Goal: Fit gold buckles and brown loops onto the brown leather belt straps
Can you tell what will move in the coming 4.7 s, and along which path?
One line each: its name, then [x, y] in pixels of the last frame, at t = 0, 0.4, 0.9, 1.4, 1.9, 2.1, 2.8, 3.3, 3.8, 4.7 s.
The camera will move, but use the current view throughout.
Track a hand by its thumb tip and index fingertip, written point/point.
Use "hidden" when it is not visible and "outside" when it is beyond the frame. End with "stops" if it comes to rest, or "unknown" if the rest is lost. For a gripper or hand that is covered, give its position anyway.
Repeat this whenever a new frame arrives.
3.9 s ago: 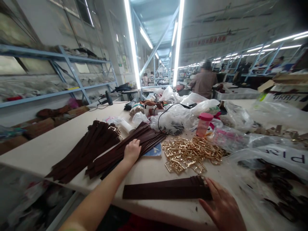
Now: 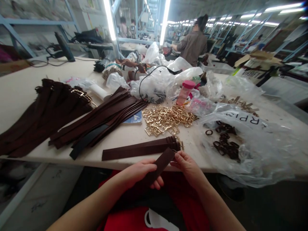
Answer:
brown leather strap: [147, 180] [147, 183] [146, 186] [146, 183] [155, 173] [154, 164] [155, 163] [151, 167] [149, 163] [150, 172]
brown leather loop: [175, 153] [173, 156] [170, 163] [169, 164] hidden hidden hidden hidden hidden hidden
gold buckle: hidden hidden hidden hidden hidden hidden [173, 131] [174, 125] [166, 148] [154, 163]
left hand: [159, 168]/[164, 168] [159, 171]/[161, 174] [158, 176]/[159, 181] [151, 183]/[156, 178] [162, 168]/[161, 172] [161, 163]/[160, 170] [162, 161]/[159, 167] [156, 168]/[155, 169] [156, 163]/[156, 166] [162, 171]/[162, 172]
right hand: [176, 154]/[175, 159] [176, 153]/[174, 155] [173, 161]/[171, 159] [171, 162]/[170, 163] [170, 165]/[168, 162] [209, 141]/[207, 139] [173, 128]/[177, 128] [174, 124]/[175, 125] [168, 149]/[163, 145] [160, 165]/[158, 164]

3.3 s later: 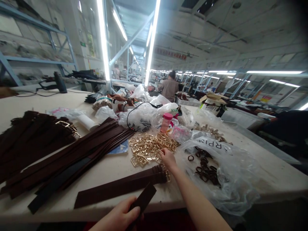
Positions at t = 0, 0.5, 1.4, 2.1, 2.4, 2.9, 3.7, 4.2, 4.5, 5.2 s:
brown leather strap: [137, 207] [135, 201] [136, 214] [137, 226] [142, 222] [145, 213] [146, 201] [146, 199] [146, 209] [145, 209]
gold buckle: [160, 153] [152, 181] [140, 201] [141, 210] [141, 214] [142, 205] [143, 201] [143, 198] [144, 201] [146, 208]
brown leather loop: [191, 158] [191, 158] [191, 158] [191, 158] [191, 158] [191, 158] [192, 155] [157, 192] [152, 201] [149, 207]
left hand: [142, 208]/[141, 210] [142, 200]/[142, 204] [148, 210]/[149, 212] [147, 216]/[146, 223] [148, 224]/[146, 230] [151, 214]/[146, 219] [150, 202]/[147, 205] [150, 199]/[148, 202] [151, 209]/[151, 213] [144, 209]/[148, 193]
right hand: [160, 153]/[161, 153] [154, 182]/[150, 177] [146, 202]/[144, 202] [147, 217]/[144, 210] [148, 214]/[148, 211] [149, 214]/[147, 212] [191, 157]/[191, 159] [160, 195]/[159, 190] [156, 203]/[152, 194] [162, 198]/[153, 199]

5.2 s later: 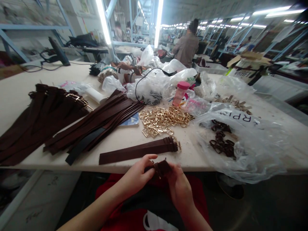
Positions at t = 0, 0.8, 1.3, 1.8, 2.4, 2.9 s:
brown leather strap: [156, 171] [154, 180] [153, 179] [155, 180] [153, 193] [153, 189]
gold buckle: [157, 170] [168, 172] [170, 174] [175, 175] [169, 180] [175, 177]
brown leather loop: [160, 169] [164, 180] [163, 173] [163, 174] [163, 176] [163, 177]
left hand: [155, 171]/[159, 158] [159, 184]/[160, 182] [158, 183]/[158, 184] [159, 183]/[161, 184] [164, 190]/[165, 178] [162, 183]/[162, 191]
right hand: [173, 164]/[163, 164] [165, 175]/[161, 176] [163, 176]/[170, 180] [165, 172]/[160, 173] [163, 179]/[161, 179] [168, 172]/[158, 167]

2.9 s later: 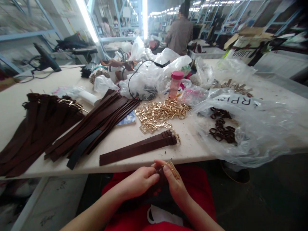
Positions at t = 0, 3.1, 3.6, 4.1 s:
brown leather strap: hidden [87, 124] [93, 120] [146, 149]
left hand: [161, 177]/[162, 185] [107, 116]/[104, 113] [103, 112]/[105, 112] [150, 151]/[149, 152]
right hand: [166, 167]/[156, 163] [171, 136]/[171, 134] [177, 135]/[173, 133] [176, 136]/[174, 140]

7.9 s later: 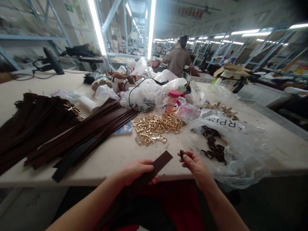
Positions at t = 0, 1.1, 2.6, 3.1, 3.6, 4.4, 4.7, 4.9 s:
brown leather strap: [143, 178] [142, 185] [135, 180] [137, 174] [142, 178] [146, 182] [145, 182] [143, 185]
brown leather loop: [182, 155] [168, 167] hidden hidden hidden hidden hidden hidden
gold buckle: [163, 139] [163, 139] [163, 139] [163, 137] [162, 157] [156, 169] [155, 171] [153, 171]
left hand: [157, 169]/[158, 168] [149, 185]/[152, 184] [155, 159]/[155, 164] [150, 161]/[152, 162] [154, 166]/[155, 168] [158, 172]/[157, 176] [159, 173]/[158, 177] [156, 175]/[156, 180]
right hand: [186, 155]/[184, 154] [170, 166]/[169, 165] [164, 153]/[162, 153] [160, 138]/[162, 139] [165, 153]/[159, 152] [162, 163]/[161, 160] [161, 168]/[158, 166] [159, 174]/[158, 167]

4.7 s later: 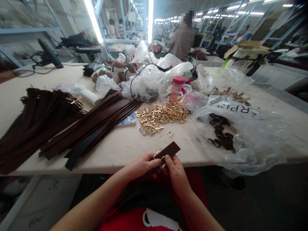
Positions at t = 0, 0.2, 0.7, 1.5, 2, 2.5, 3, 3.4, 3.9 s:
brown leather strap: [150, 170] [149, 172] [151, 172] [155, 171] [159, 161] [158, 157] [157, 160] [161, 163] [159, 158]
brown leather loop: hidden hidden hidden hidden hidden hidden [207, 137] [208, 138] [172, 156]
left hand: [163, 161]/[163, 165] [161, 163]/[161, 168] [164, 162]/[164, 168] [166, 171]/[166, 171] [165, 163]/[158, 166] [164, 156]/[163, 157] [165, 158]/[163, 160] [169, 163]/[166, 163] [164, 159]/[164, 157]
right hand: [165, 156]/[162, 155] [164, 162]/[163, 156] [165, 163]/[164, 156] [167, 162]/[167, 161] [166, 161]/[164, 160] [180, 154]/[174, 154] [207, 139]/[208, 138] [202, 139]/[205, 144] [176, 157]/[174, 161]

